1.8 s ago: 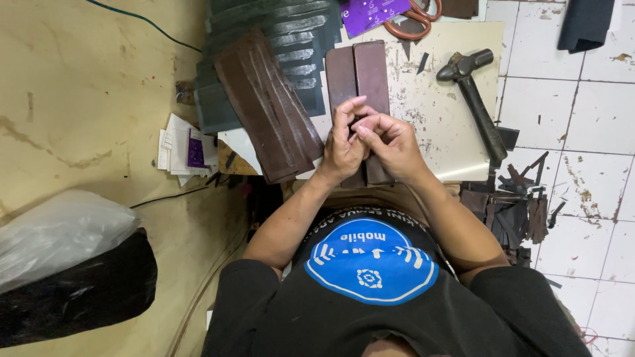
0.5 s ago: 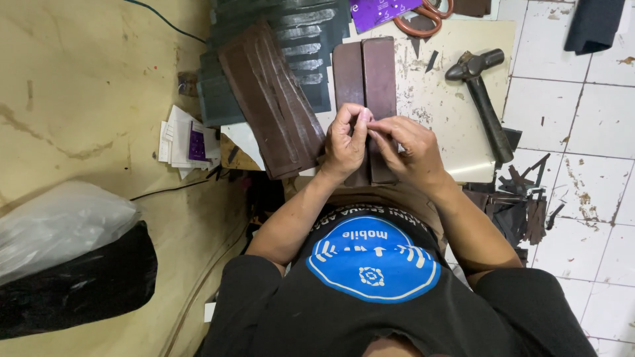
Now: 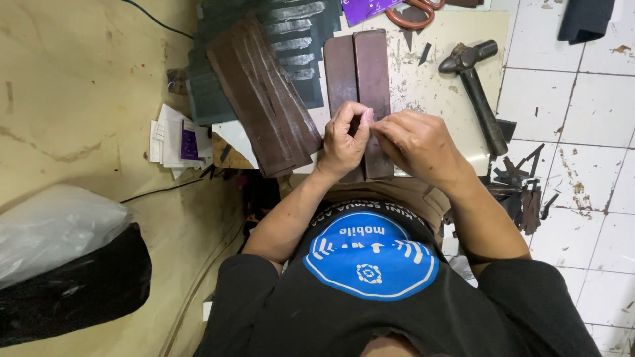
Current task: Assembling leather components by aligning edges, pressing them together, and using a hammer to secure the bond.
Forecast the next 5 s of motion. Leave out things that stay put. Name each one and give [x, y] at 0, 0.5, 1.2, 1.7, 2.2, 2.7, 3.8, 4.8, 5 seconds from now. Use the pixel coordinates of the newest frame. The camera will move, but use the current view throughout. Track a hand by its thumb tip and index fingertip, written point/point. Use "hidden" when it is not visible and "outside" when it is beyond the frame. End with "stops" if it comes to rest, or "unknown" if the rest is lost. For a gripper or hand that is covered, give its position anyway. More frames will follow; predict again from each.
right hand: [378, 128]/[375, 130] [376, 132]/[379, 132] [376, 128]/[376, 127] [366, 133]/[366, 124] [365, 132]/[366, 125] [363, 134]/[365, 131] [377, 131]/[373, 130] [375, 132]/[375, 132] [371, 133]/[376, 135]

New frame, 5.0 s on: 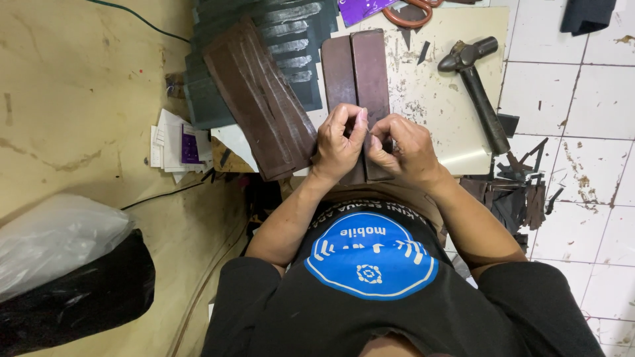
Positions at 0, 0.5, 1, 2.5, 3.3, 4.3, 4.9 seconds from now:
right hand: [369, 136]/[374, 137] [370, 132]/[368, 126] [376, 133]/[371, 131] [369, 131]/[366, 128] [368, 132]/[370, 129] [359, 140]/[357, 136] [367, 133]/[372, 108]

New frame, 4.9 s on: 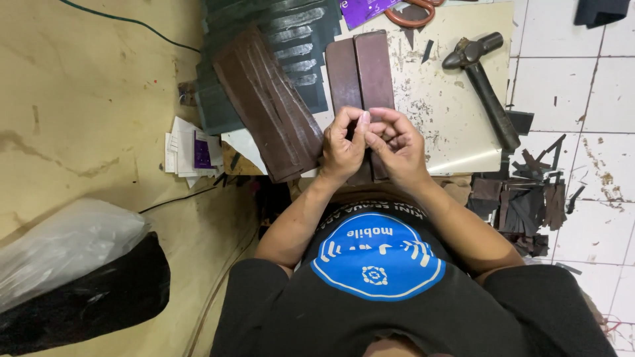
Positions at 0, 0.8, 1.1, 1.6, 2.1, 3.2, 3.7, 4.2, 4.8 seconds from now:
right hand: [369, 133]/[374, 107] [373, 129]/[372, 123] [369, 139]/[365, 135] [371, 136]/[374, 135] stops

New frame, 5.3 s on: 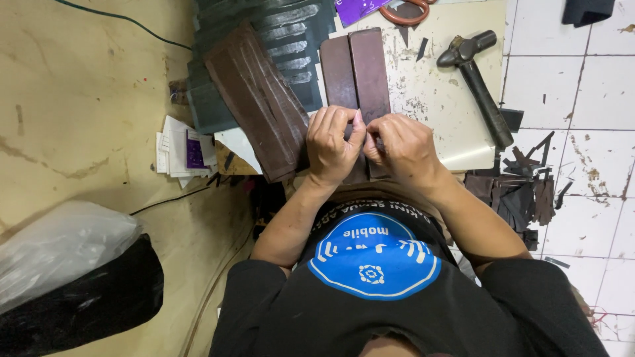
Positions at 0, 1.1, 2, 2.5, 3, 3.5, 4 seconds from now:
left hand: [358, 115]/[355, 121] [367, 119]/[368, 116] [357, 117]/[358, 116] [358, 121]/[358, 118] [352, 119]/[352, 118] [350, 117]/[351, 115] [283, 94]/[282, 100]
right hand: [370, 130]/[371, 132] [372, 135]/[369, 139] [367, 136]/[373, 137] [367, 134]/[366, 137] [362, 133]/[363, 132] [357, 135]/[355, 132] [340, 117]/[345, 103]

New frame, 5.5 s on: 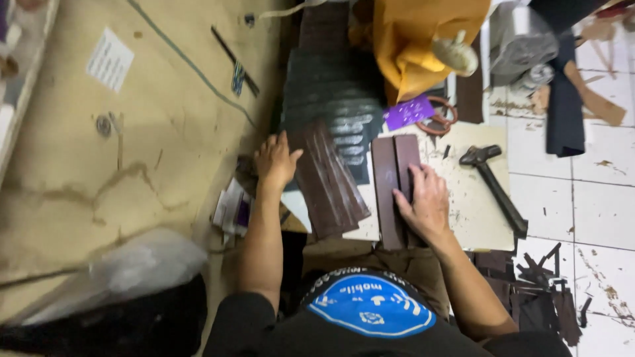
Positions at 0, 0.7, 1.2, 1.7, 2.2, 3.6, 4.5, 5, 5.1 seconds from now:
long brown leather wallet body: [399, 191] [408, 190] [410, 187] [422, 182] [422, 178] [420, 179] [421, 179] [420, 176] [417, 173]
brown leather strip: [316, 184] [316, 183] [332, 183] [409, 183] [409, 182] [408, 188] stops
left hand: [300, 151]/[282, 133] [298, 151]/[282, 136] [315, 158]/[313, 156] [397, 140]/[396, 135] [408, 159]/[407, 139] [410, 163]/[407, 139] [421, 224]/[412, 156] [419, 234]/[413, 155] [419, 234]/[412, 155]
right hand: [396, 194]/[412, 166] [433, 190]/[437, 172] [436, 194]/[438, 175] [440, 198]/[446, 173] [432, 201]/[450, 176] [423, 220]/[450, 189] [426, 227]/[447, 197] [483, 199]/[439, 181] [480, 193]/[437, 174]

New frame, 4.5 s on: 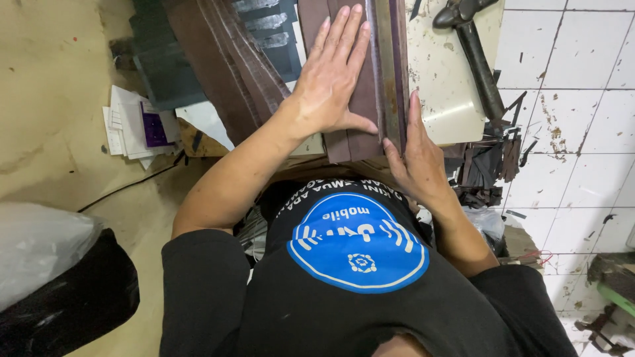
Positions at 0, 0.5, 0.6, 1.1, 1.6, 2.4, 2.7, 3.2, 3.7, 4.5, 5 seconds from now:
ball-peen hammer: [473, 52] [473, 52] [473, 52] [473, 52] [473, 52] [473, 52] [473, 52] [473, 52] [473, 52] [531, 13] outside
long brown leather wallet body: [379, 71] [377, 72] [372, 67] [371, 71] [351, 62] [335, 60] [376, 67] [384, 70] [383, 74] [344, 70] [344, 70]
brown leather strip: [363, 84] [361, 83] [359, 78] [358, 75] [344, 74] [344, 71] [357, 74] [360, 70] [361, 75] [450, 69] [428, 59]
left hand: [380, 132]/[368, 25] [378, 144]/[369, 23] [376, 144]/[368, 22] [376, 143]/[367, 23] [373, 138]/[368, 31] [414, 74]/[408, 13] [352, 47]/outside [351, 33]/outside [355, 35]/[347, 4] [474, 13]/outside [430, 16]/outside
right hand: [385, 141]/[416, 95] [466, 105]/[405, 70] [463, 97]/[403, 60] [443, 66]/[391, 26] [362, 73]/[370, 27] [316, 95]/[334, 34] [385, 92]/[406, 24] [400, 98]/[418, 58] [400, 100]/[411, 69] [547, 17]/[542, 6] outside

